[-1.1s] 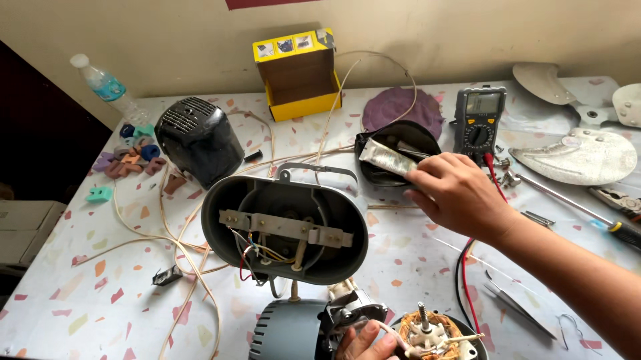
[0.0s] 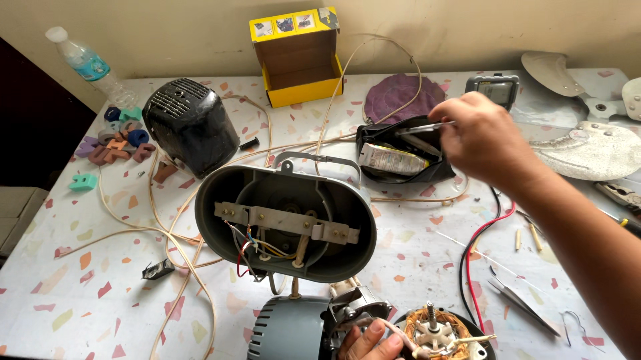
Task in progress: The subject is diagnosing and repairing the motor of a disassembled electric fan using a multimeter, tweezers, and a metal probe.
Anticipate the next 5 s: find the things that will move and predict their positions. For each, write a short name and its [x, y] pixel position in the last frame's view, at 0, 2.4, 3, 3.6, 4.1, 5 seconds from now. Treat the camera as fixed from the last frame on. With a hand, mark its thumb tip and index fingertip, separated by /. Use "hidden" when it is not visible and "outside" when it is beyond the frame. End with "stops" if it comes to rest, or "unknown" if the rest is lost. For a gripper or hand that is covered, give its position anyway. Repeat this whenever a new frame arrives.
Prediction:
silver craft knife: [429, 127] hidden hidden outside outside [565, 358]
fan motor with copper windings: [439, 338] [439, 338] [439, 338] [450, 355] stops
right hand: [449, 124]/[434, 116] [609, 212]/[611, 227] [622, 232]/[633, 234] outside/[627, 327] outside [538, 352]/[532, 323]

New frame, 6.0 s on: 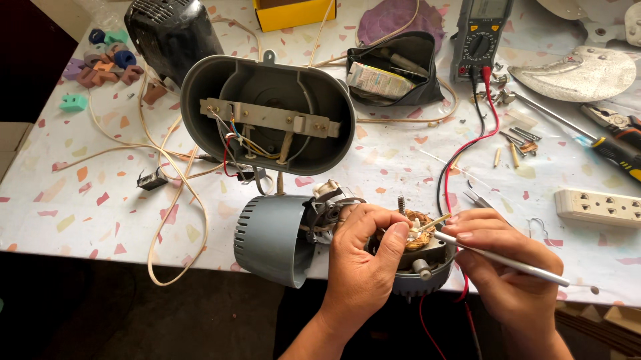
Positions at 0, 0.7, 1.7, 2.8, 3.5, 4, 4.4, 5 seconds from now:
silver craft knife: [498, 258] [490, 249] [486, 263] [482, 267] [484, 266] [479, 265] [482, 263] [484, 261]
right hand: [456, 256]/[460, 241] [452, 246]/[456, 234] [444, 251]/[454, 240] [443, 252]/[453, 242] [445, 251]/[456, 242] [439, 254]/[450, 244] [443, 251]/[453, 242] [446, 249]/[454, 240]

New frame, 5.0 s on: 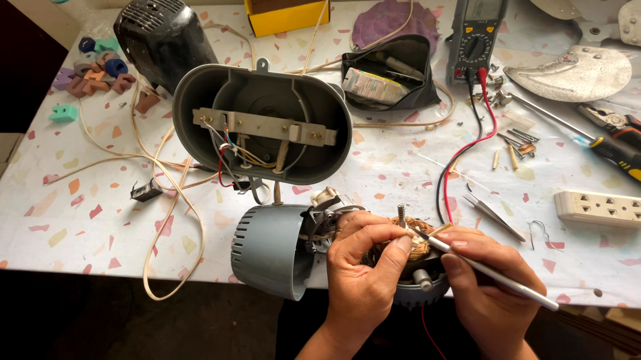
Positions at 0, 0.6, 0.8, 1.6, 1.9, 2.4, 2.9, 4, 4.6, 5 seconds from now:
silver craft knife: [488, 270] [489, 276] [493, 279] [502, 282] [505, 282] [503, 283] [505, 281] [493, 291] [499, 285] [488, 292]
left hand: [405, 236]/[409, 239] [413, 237]/[413, 241] [413, 237]/[416, 241] [416, 237]/[417, 241] [417, 238]/[419, 241] [417, 238]/[420, 240] [419, 239]/[419, 240] [418, 235]/[420, 239] stops
right hand: [448, 258]/[457, 249] [448, 265]/[457, 254] [450, 268]/[459, 257] [454, 274]/[462, 263] [458, 271]/[464, 261] [456, 270]/[463, 261] [458, 269]/[464, 261] [450, 276]/[462, 265] [456, 265]/[467, 259] [450, 273]/[462, 263]

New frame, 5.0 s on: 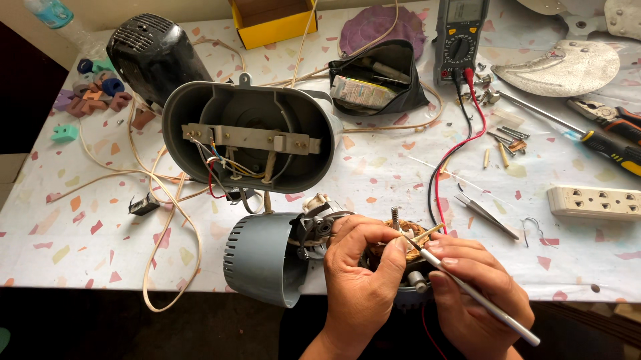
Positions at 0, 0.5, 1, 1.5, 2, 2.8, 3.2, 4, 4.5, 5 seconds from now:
silver craft knife: [474, 293] [473, 290] [467, 290] [469, 285] [465, 285] [466, 282] [466, 283] [466, 282] [481, 291] [483, 305]

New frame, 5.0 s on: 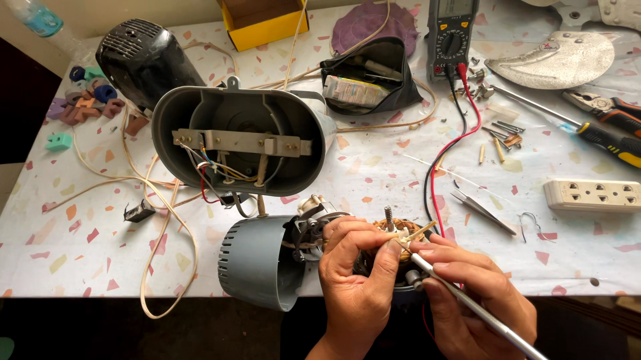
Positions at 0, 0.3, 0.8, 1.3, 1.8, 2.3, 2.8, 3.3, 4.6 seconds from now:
silver craft knife: [476, 306] [470, 307] [486, 300] [496, 296] [476, 289] [488, 297] [494, 297] [500, 297] [479, 288]
fan motor with copper windings: [406, 261] [405, 262] [407, 263] [406, 261] [391, 267] [397, 266] [401, 267] [405, 266] [402, 257]
right hand: [430, 280]/[439, 267] [428, 284]/[435, 271] [437, 278]/[442, 263] [439, 274]/[444, 263] [438, 267]/[452, 259] [441, 275]/[455, 265] [446, 275]/[458, 264] stops

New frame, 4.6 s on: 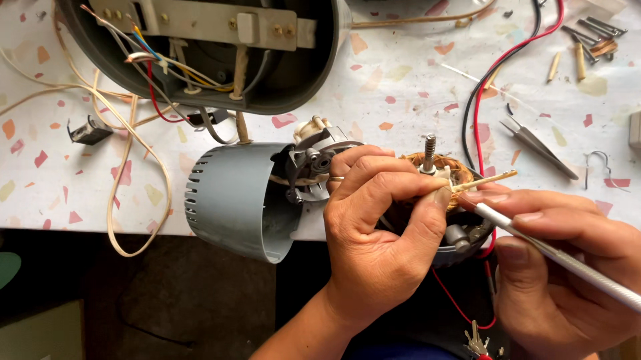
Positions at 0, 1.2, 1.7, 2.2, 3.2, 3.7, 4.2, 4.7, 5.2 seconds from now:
silver craft knife: [561, 258] [559, 275] [562, 285] [553, 285] [534, 277] [533, 279] [526, 278] [532, 278] [527, 269]
fan motor with copper windings: [448, 208] [450, 208] [460, 203] [457, 203] [450, 205] [449, 204] [437, 208] [438, 209] [443, 196]
left hand: [442, 186]/[439, 190] [442, 186]/[440, 193] [449, 184]/[450, 187] [445, 185]/[444, 189] [433, 187]/[434, 189] [433, 186]/[434, 186] [429, 187]/[428, 190] [428, 191]/[429, 191] [426, 184]/[429, 182]
right hand: [510, 238]/[537, 220] [505, 239]/[530, 229] [499, 240]/[518, 225] [496, 243]/[516, 231] [483, 246]/[505, 236] [479, 245]/[502, 235] [487, 247]/[512, 238] [483, 244]/[503, 237] [479, 238]/[496, 231]

